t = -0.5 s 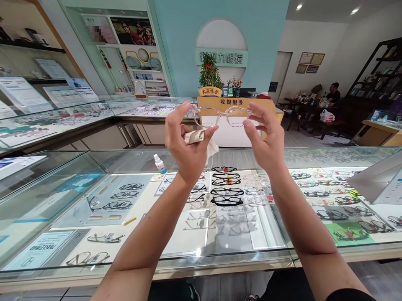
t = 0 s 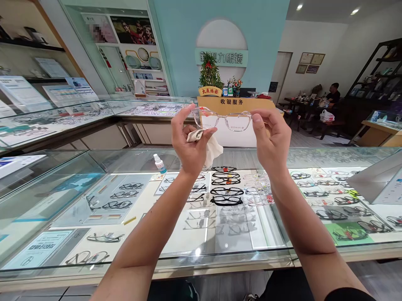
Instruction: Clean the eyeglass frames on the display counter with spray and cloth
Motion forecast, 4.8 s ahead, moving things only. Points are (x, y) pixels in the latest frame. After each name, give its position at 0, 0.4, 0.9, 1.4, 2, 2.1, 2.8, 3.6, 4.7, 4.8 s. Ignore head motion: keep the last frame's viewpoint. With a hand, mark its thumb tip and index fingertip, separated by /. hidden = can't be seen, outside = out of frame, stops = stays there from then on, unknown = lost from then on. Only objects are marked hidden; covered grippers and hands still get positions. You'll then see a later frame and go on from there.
clear pink eyeglasses: (222, 120) (223, 120) (222, 120) (224, 119) (226, 119) (227, 120) (230, 132) (227, 122) (257, 165) (257, 166)
cream cleaning cloth: (207, 145) (209, 145) (208, 145) (210, 146) (213, 150) (213, 150) (210, 153) (216, 155) (256, 159) (257, 161)
left hand: (217, 131)/(192, 110) (217, 133)/(195, 110) (215, 135)/(190, 109) (218, 134)/(197, 107) (222, 133)/(201, 105) (222, 132)/(201, 104) (228, 144)/(218, 110) (235, 130)/(229, 131) (254, 168)/(253, 165) (255, 170)/(253, 166)
right hand: (255, 117)/(250, 116) (255, 116)/(251, 117) (256, 118)/(249, 115) (259, 118)/(249, 112) (259, 117)/(249, 111) (257, 117)/(248, 114) (235, 134)/(234, 139) (231, 132)/(225, 131) (285, 155)/(291, 162) (285, 155)/(291, 162)

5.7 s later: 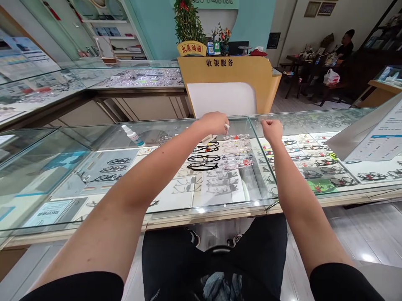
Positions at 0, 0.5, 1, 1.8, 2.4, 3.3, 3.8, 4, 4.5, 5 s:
black-framed eyeglasses: (203, 166) (207, 167) (202, 146) (198, 140) (199, 138) (202, 139) (190, 135) (197, 137) (203, 137) (213, 131)
cream cleaning cloth: (226, 128) (200, 164) (166, 163) (174, 160) (173, 159) (175, 160) (169, 157) (173, 159) (175, 160) (97, 150)
left hand: (223, 136)/(225, 134) (201, 169)/(199, 170) (198, 145)/(195, 147) (195, 144)/(192, 143) (191, 139)/(192, 143) (197, 144)/(192, 145) (185, 136)/(184, 140) (191, 140)/(189, 142) (190, 143)/(194, 143) (102, 137)/(90, 136)
right hand: (263, 123)/(268, 128) (260, 125)/(267, 130) (223, 117)/(240, 130) (188, 141)/(200, 145) (210, 132)/(213, 136) (202, 144)/(205, 126) (207, 148)/(206, 135) (196, 149)/(196, 137) (192, 149)/(196, 143) (202, 141)/(203, 138)

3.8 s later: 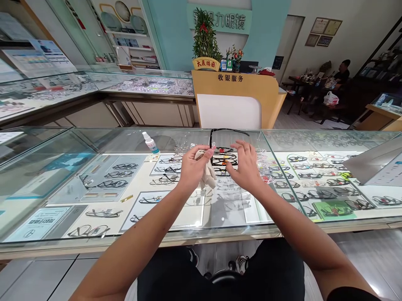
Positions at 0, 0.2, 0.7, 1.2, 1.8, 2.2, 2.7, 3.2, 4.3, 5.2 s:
black-framed eyeglasses: (214, 146) (220, 149) (227, 150) (236, 144) (235, 145) (237, 143) (229, 145) (219, 154) (227, 148) (228, 151)
cream cleaning cloth: (207, 171) (209, 174) (212, 174) (132, 156) (129, 172) stops
small spray bottle: (151, 143) (151, 143) (151, 143) (151, 143) (149, 142) (152, 136) (195, 152) (203, 161) (179, 140) (100, 158)
left hand: (217, 149)/(210, 152) (222, 153)/(216, 155) (222, 157)/(223, 156) (124, 143)/(114, 141) (151, 143)/(136, 135) (158, 138)/(155, 135) (191, 141)/(203, 154) (206, 148)/(208, 167) (187, 138)/(186, 141) (111, 162)/(98, 159)
right hand: (230, 161)/(230, 148) (222, 162)/(222, 149) (221, 162)/(223, 156) (230, 155)/(229, 151) (231, 153)/(228, 151) (233, 151)/(230, 146) (228, 155)/(224, 154) (220, 162)/(217, 168) (227, 155)/(219, 154) (226, 158)/(220, 157)

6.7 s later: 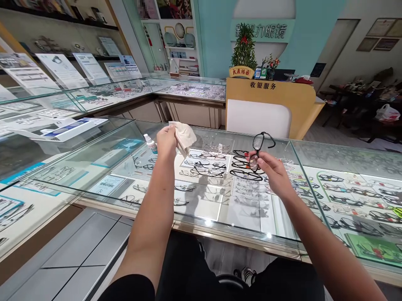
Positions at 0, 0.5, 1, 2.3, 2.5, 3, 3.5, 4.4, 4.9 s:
black-framed eyeglasses: (257, 152) (255, 154) (250, 157) (245, 162) (246, 162) (246, 164) (249, 164) (245, 167) (250, 164)
cream cleaning cloth: (184, 137) (239, 164) (236, 163) (244, 153) (248, 153) (250, 154) (253, 155) (249, 161) (251, 157)
left hand: (175, 124)/(178, 128) (238, 143)/(231, 147) (235, 140)/(232, 147) (243, 145)/(231, 153) (248, 151)/(237, 158) (249, 153)/(241, 149) (250, 159)/(243, 163) (249, 153)/(238, 163) (254, 166)/(245, 160)
right hand: (257, 158)/(250, 159) (256, 160)/(252, 162) (252, 162)/(248, 167) (244, 165)/(240, 171) (244, 163)/(244, 174) (245, 167)/(239, 175) (248, 165)/(241, 174) (244, 170)/(236, 180) (249, 164)/(242, 173)

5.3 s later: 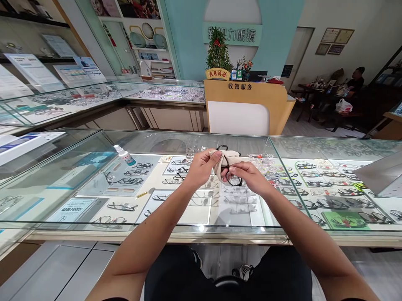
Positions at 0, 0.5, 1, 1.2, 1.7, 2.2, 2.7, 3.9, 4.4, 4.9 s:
black-framed eyeglasses: (229, 168) (227, 168) (242, 144) (245, 124) (245, 98) (247, 97) (244, 101) (250, 101) (235, 116) (233, 119)
cream cleaning cloth: (226, 162) (227, 163) (226, 158) (236, 154) (241, 128) (243, 122) (239, 124) (243, 131) (229, 119) (230, 111)
left hand: (223, 151)/(219, 165) (227, 153)/(222, 163) (225, 142)/(228, 152) (240, 128)/(236, 141) (253, 102)/(242, 123) (259, 125)/(246, 125) (250, 114)/(244, 120) (237, 102)/(240, 119) (229, 99)/(225, 121) (242, 107)/(234, 104)
right hand: (228, 168)/(222, 178) (226, 169)/(221, 180) (245, 144)/(234, 149) (247, 124)/(234, 128) (249, 100)/(231, 102) (252, 95)/(237, 102) (246, 103)/(231, 104) (247, 99)/(235, 105) (236, 112)/(226, 123) (234, 114)/(227, 133)

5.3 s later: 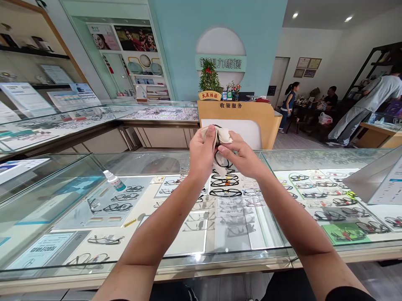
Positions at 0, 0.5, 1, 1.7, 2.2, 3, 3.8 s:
black-framed eyeglasses: (219, 146) (233, 138) (236, 142) (240, 139) (226, 124) (227, 121) (227, 121)
cream cleaning cloth: (220, 139) (214, 139) (206, 139) (206, 141) (192, 133) stops
right hand: (217, 147)/(214, 160) (235, 134)/(228, 148) (237, 139)/(236, 155) (245, 137)/(243, 143) (241, 134)/(246, 121) (242, 130)/(245, 118) (243, 129)/(245, 117)

